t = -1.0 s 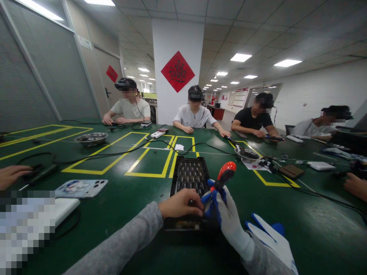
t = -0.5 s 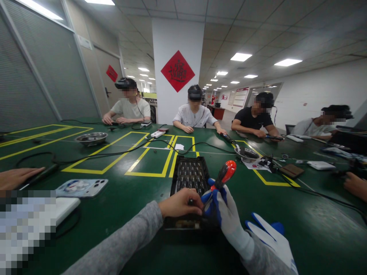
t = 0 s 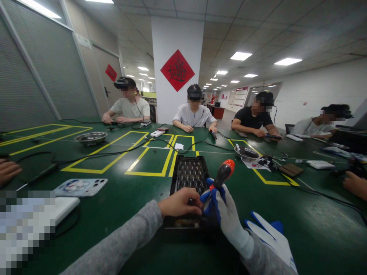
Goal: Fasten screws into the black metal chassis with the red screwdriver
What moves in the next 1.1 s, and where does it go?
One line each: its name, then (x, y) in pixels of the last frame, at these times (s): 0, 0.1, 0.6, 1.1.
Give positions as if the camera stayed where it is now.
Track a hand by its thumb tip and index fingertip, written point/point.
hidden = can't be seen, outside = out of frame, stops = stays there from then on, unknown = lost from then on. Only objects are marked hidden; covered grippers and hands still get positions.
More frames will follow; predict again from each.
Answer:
red and black screwdriver: (220, 180) (220, 180) (226, 178) (188, 209)
left hand: (202, 214)/(201, 210) (202, 214)/(202, 211) (202, 206)/(204, 200) (196, 194)/(201, 187)
right hand: (218, 192)/(213, 183) (217, 193)/(212, 183) (223, 188)/(218, 180) (202, 198)/(196, 179)

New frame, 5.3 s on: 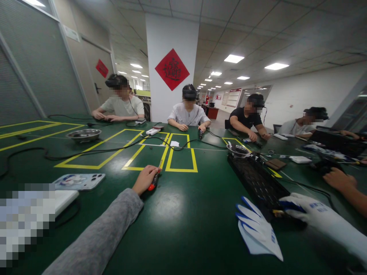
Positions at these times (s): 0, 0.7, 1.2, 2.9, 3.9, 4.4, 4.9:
red and black screwdriver: (155, 180) (155, 180) (155, 180) (154, 182) (151, 182) (160, 180) (184, 174)
black metal chassis: (259, 183) (258, 184) (257, 184) (192, 185) (186, 180) stops
small brass-colored metal part: (279, 212) (256, 184) (256, 184) (256, 184) (256, 184) (183, 178) hidden
left hand: (158, 169)/(161, 171) (157, 169)/(160, 171) (157, 169)/(161, 171) (157, 169)/(160, 171) (156, 172)/(155, 173) (164, 177)/(158, 178) (186, 167)/(182, 170)

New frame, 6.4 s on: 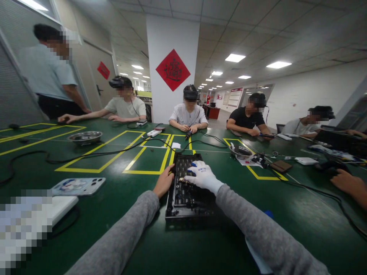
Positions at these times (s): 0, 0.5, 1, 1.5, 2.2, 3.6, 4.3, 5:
small brass-colored metal part: (185, 180) (181, 204) (181, 211) stops
right hand: (186, 178)/(190, 172) (185, 204)/(186, 200) (186, 211)/(186, 209) (186, 211)/(186, 210) (187, 206)/(185, 208) (186, 212)/(186, 209) stops

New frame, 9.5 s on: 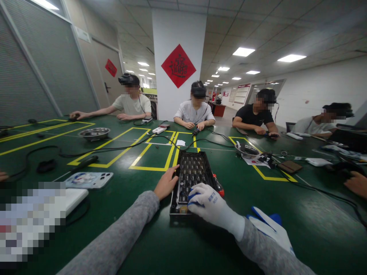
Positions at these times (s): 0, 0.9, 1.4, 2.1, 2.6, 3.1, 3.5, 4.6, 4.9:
left hand: (176, 176)/(179, 166) (176, 176)/(179, 166) (176, 176)/(179, 166) (176, 177)/(179, 166) (176, 177)/(179, 165) (182, 166)/(177, 171) (181, 165)/(178, 171) (178, 174)/(172, 180) (178, 174)/(173, 180)

